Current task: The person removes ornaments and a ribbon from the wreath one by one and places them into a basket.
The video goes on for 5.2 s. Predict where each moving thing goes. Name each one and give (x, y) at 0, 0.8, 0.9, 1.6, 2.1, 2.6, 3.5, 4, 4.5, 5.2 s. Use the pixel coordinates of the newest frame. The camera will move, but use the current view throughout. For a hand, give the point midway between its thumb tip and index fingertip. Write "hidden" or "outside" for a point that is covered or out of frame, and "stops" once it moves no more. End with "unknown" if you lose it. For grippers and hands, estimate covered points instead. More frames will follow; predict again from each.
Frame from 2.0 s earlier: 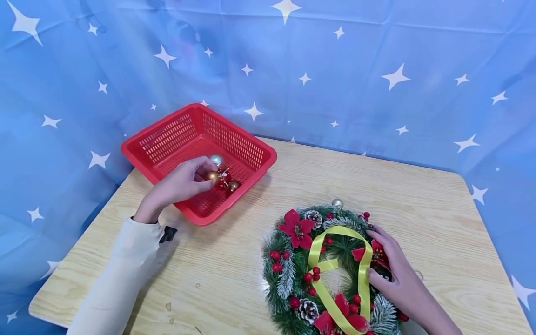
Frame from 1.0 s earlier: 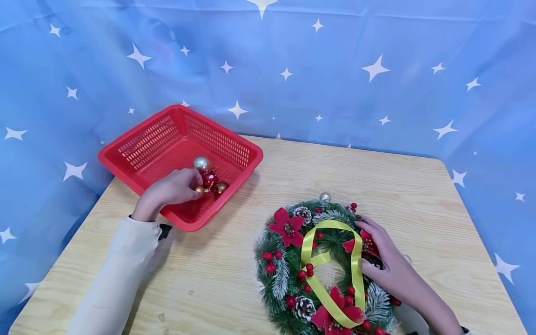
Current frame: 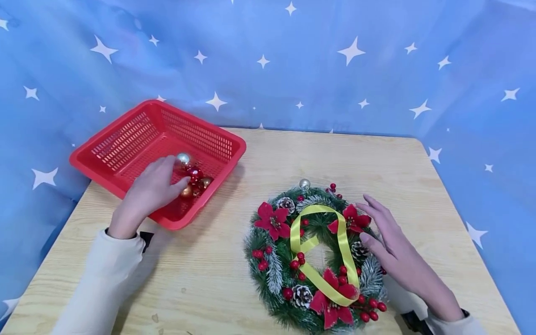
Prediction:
small pale gold ball ornament: (305, 184) (305, 184) (305, 184) (305, 184) (305, 184) (305, 184) (268, 207) (261, 209) (238, 197) (182, 172)
green Christmas wreath: (315, 258) (315, 258) (315, 258) (309, 263) stops
left hand: (193, 175) (241, 182) (245, 185) (262, 196) (267, 196) (272, 198) (275, 211) (268, 209) (247, 195) (193, 173)
right hand: (365, 218) (359, 239) (360, 241) (351, 236) (347, 234) (345, 234) (345, 231) (343, 224) (356, 215) (375, 246)

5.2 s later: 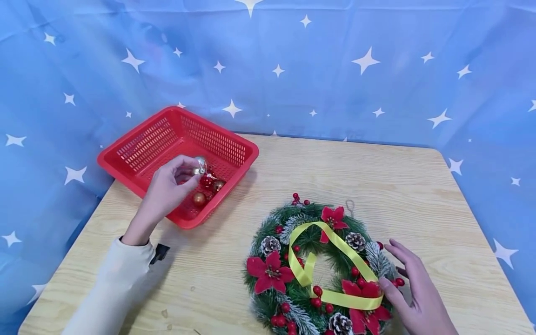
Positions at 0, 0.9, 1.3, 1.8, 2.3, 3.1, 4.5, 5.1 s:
small pale gold ball ornament: (198, 171) (201, 179) (201, 181) hidden hidden (202, 190) stops
yellow ribbon: (305, 226) (305, 226) (305, 226) (305, 226) (305, 226) (305, 226) (299, 204) (242, 163)
left hand: (207, 174) (208, 179) (205, 184) (205, 188) (216, 173) (305, 220) (298, 202) (247, 159)
right hand: (389, 256) (383, 253) (380, 250) (380, 250) (377, 245) (370, 237) (365, 231) (364, 231)

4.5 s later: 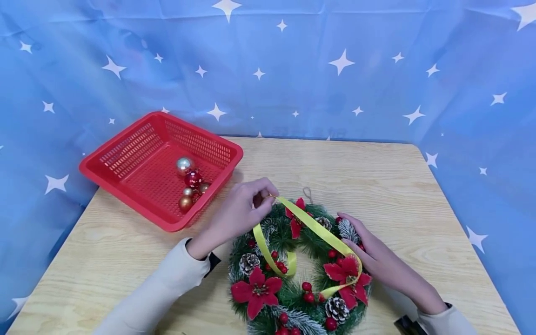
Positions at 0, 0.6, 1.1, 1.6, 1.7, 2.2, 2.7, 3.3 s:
yellow ribbon: (278, 199) (223, 162) (172, 142) (142, 141) (134, 141) (133, 155) (146, 167) (155, 177)
left hand: (281, 199) (229, 160) (177, 139) (141, 136) (134, 137) (127, 147) (147, 162) (143, 152)

